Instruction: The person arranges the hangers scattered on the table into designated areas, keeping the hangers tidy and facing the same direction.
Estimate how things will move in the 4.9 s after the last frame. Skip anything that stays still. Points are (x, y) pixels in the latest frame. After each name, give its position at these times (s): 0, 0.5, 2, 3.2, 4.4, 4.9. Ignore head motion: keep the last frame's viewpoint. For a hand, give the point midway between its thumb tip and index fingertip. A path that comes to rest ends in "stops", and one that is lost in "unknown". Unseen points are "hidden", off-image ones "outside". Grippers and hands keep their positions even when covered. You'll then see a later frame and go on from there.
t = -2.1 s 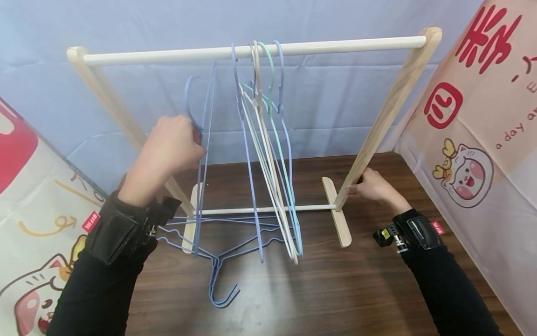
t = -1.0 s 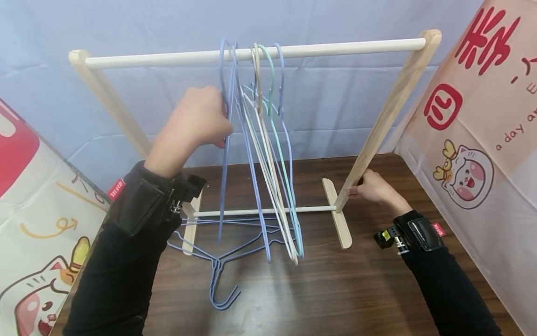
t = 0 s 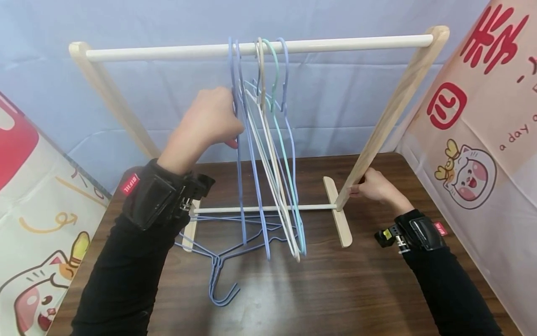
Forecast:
blue wire hanger: (238, 151) (240, 156) (250, 157) stops
left hand: (240, 126) (239, 130) (221, 161) (217, 216) (219, 255) (221, 256)

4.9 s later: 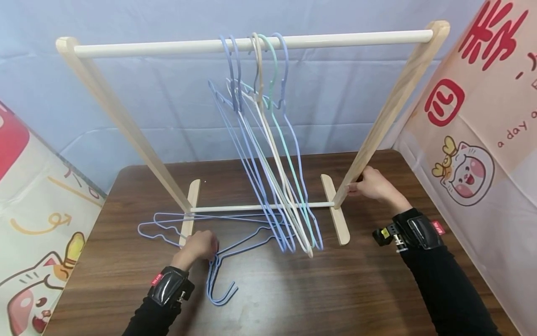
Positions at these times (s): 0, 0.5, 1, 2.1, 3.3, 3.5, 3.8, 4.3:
blue wire hanger: (217, 234) (217, 234) (217, 232) (211, 222) (213, 210) (209, 208) (204, 208) (201, 208)
left hand: (218, 255) (217, 255) (218, 250) (216, 225) (205, 209) (200, 209) (203, 203) (202, 202)

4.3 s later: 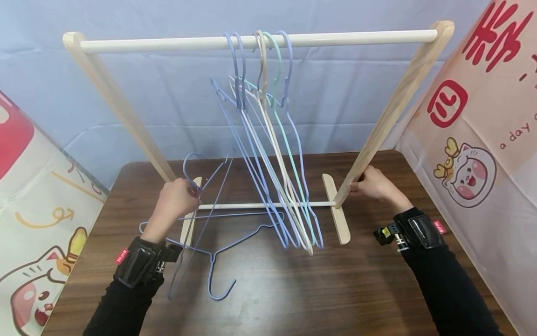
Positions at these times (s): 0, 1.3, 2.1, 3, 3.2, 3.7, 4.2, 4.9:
blue wire hanger: (203, 205) (194, 192) (193, 175) (196, 156) (198, 151) (203, 146) (213, 138) (221, 139)
left hand: (204, 199) (194, 187) (194, 166) (197, 144) (200, 137) (204, 132) (213, 123) (219, 120)

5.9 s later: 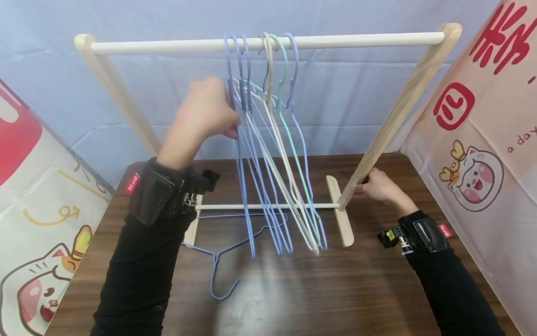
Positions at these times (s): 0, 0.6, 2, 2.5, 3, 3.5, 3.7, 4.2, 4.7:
left hand: (240, 118) (237, 123) (219, 168) (216, 195) (211, 219) (213, 240) (214, 245) (216, 252) (216, 253)

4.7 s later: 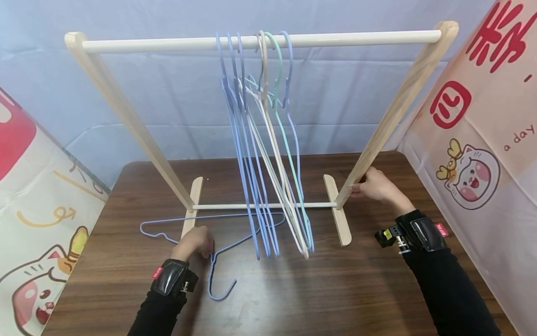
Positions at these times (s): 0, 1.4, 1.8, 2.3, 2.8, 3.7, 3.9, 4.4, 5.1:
blue wire hanger: (214, 235) (209, 224) (204, 223) (203, 227) (201, 224) (192, 213) (190, 214) (192, 216) (195, 215)
left hand: (213, 254) (209, 233) (207, 227) (207, 223) (203, 219) (194, 209) (196, 209) stops

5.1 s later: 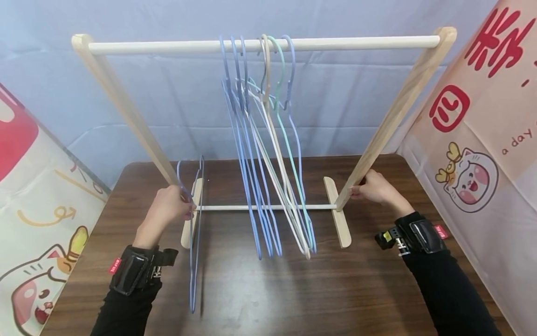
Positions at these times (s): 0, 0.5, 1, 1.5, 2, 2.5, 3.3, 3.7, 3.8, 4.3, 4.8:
blue wire hanger: (196, 215) (198, 211) (198, 203) (196, 187) (195, 170) (200, 157) (207, 149) (215, 145) (217, 144) (218, 144) (224, 151)
left hand: (200, 207) (201, 202) (201, 193) (200, 181) (199, 163) (206, 148) (213, 133) (220, 126) stops

